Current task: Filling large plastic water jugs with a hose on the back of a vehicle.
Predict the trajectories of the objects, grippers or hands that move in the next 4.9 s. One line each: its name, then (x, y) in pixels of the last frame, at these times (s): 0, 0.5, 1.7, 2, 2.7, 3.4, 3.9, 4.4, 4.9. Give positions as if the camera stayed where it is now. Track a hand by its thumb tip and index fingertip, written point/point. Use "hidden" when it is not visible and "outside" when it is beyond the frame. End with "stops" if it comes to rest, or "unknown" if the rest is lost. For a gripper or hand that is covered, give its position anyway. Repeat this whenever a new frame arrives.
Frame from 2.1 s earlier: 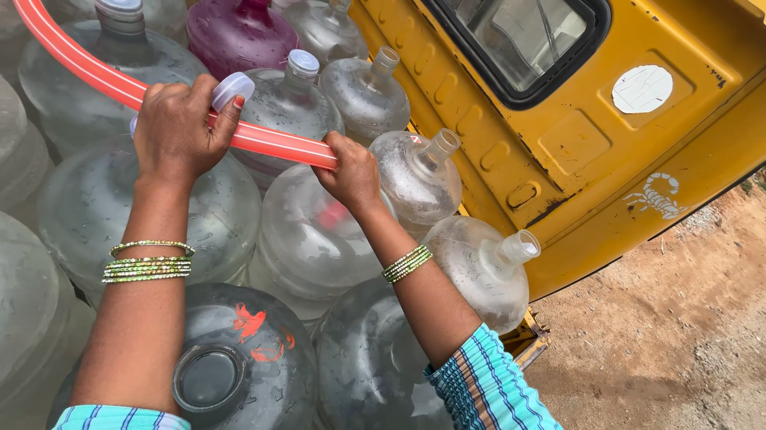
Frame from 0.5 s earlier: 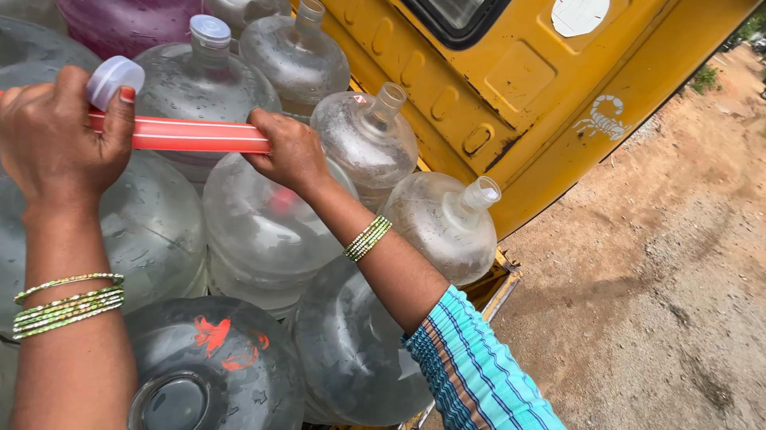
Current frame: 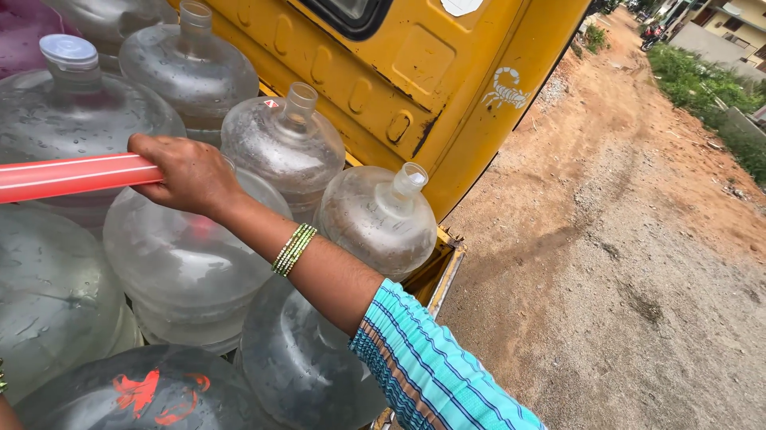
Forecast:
red hose with white stripes: (30, 182) outside (2, 185) (1, 185) outside (3, 180) (12, 176) (6, 176) (13, 172)
right hand: (136, 177)/(141, 156) (124, 173)/(130, 153) (130, 171)/(140, 157) (128, 170)/(137, 157) (118, 172)/(135, 158) (122, 191)/(136, 166) (144, 167)/(157, 155) (149, 162)/(160, 153) (141, 169)/(158, 158)

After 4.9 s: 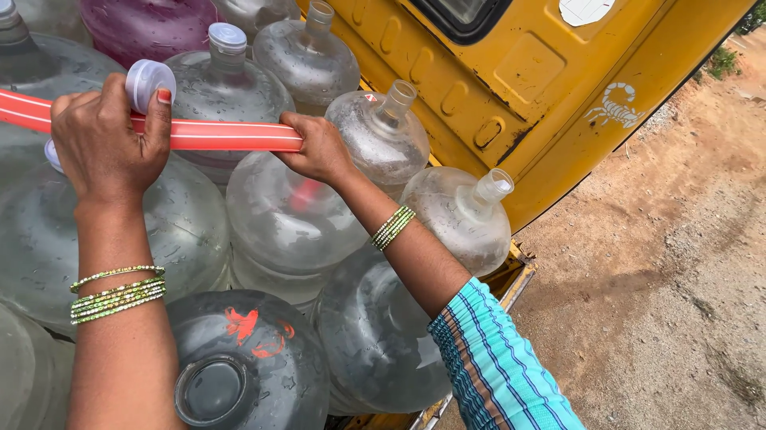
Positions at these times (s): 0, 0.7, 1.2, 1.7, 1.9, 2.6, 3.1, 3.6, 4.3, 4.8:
red hose with white stripes: (188, 135) (200, 139) (202, 138) (202, 138) (204, 138) (204, 138) (204, 137) (203, 137) (211, 136) (220, 136)
pale lavender plastic jug cap: (150, 85) (174, 91) (167, 92) (167, 92) (167, 92) (168, 93) (168, 91) (167, 91) hidden hidden
left hand: (155, 108)/(135, 119) (184, 108)/(153, 121) (167, 115)/(152, 126) stops

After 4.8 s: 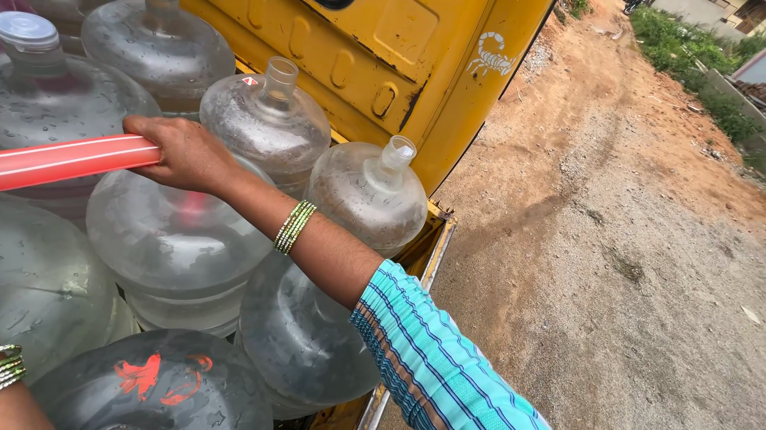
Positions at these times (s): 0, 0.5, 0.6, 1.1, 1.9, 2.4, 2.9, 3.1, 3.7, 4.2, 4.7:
red hose with white stripes: (36, 165) outside outside (0, 163) outside outside outside outside outside (1, 168) outside
right hand: (125, 163)/(133, 140) (115, 155)/(120, 134) (118, 152)/(125, 133) (113, 151)/(125, 136) (110, 152)/(125, 138) (108, 154)/(127, 142) (103, 167)/(120, 144) (111, 159)/(116, 133) (140, 153)/(130, 138) (137, 151)/(117, 125) (103, 148)/(87, 121)

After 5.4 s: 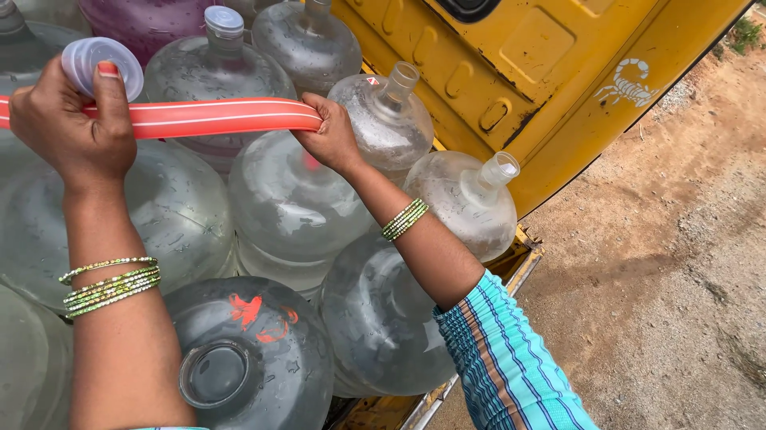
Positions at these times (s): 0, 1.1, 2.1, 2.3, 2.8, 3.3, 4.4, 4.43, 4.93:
red hose with white stripes: (174, 119) (167, 113) (340, 53) (333, 51) (305, 50) (286, 69) (311, 76) (312, 76) (304, 80)
pale lavender plastic jug cap: (102, 68) (103, 61) (305, 11) (294, 6) (258, 125) (302, 137) hidden hidden (299, 163)
left hand: (105, 81)/(108, 94) (106, 68)/(106, 89) (332, 4)/(313, 22) outside/(306, 14) (287, 102)/(276, 98) (330, 116)/(313, 113) (348, 109)/(318, 141) (347, 108)/(318, 143) (345, 119)/(321, 130)
right hand: (287, 122)/(307, 124) (286, 113)/(299, 106) (414, 36)/(428, 42) (415, 36)/(428, 38) (404, 37)/(413, 44) (389, 66)/(397, 70) (400, 73)/(405, 75) stops

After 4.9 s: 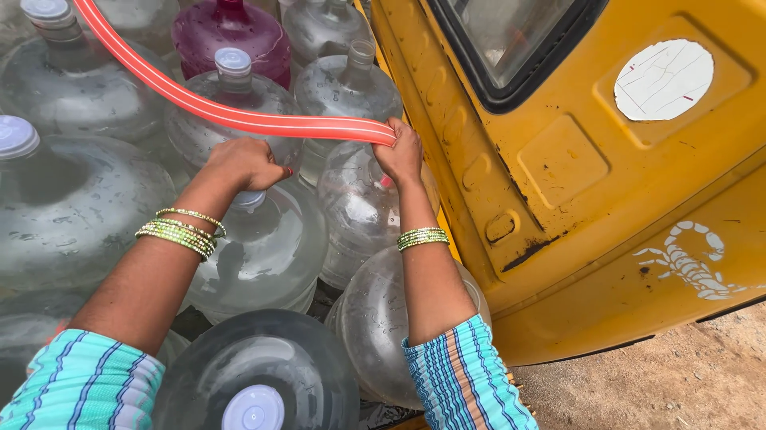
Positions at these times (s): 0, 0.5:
red hose with white stripes: (257, 122) (293, 134)
left hand: (288, 168)/(267, 173) (301, 144)/(282, 125)

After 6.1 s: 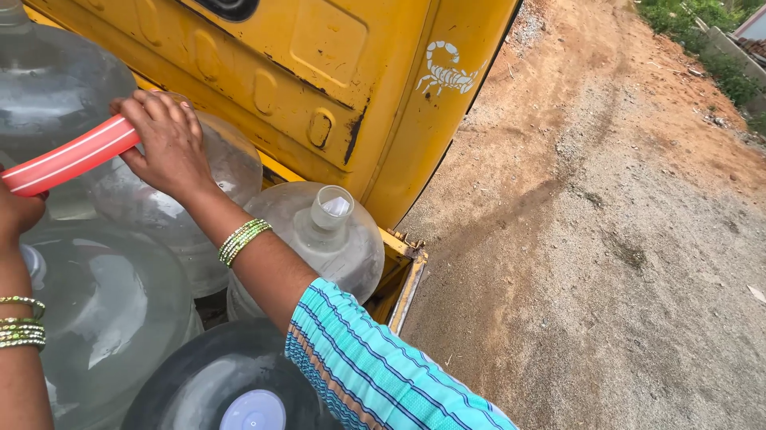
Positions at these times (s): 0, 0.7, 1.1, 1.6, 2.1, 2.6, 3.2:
red hose with white stripes: (42, 174) (44, 173) (45, 170) (46, 171) (56, 172) stops

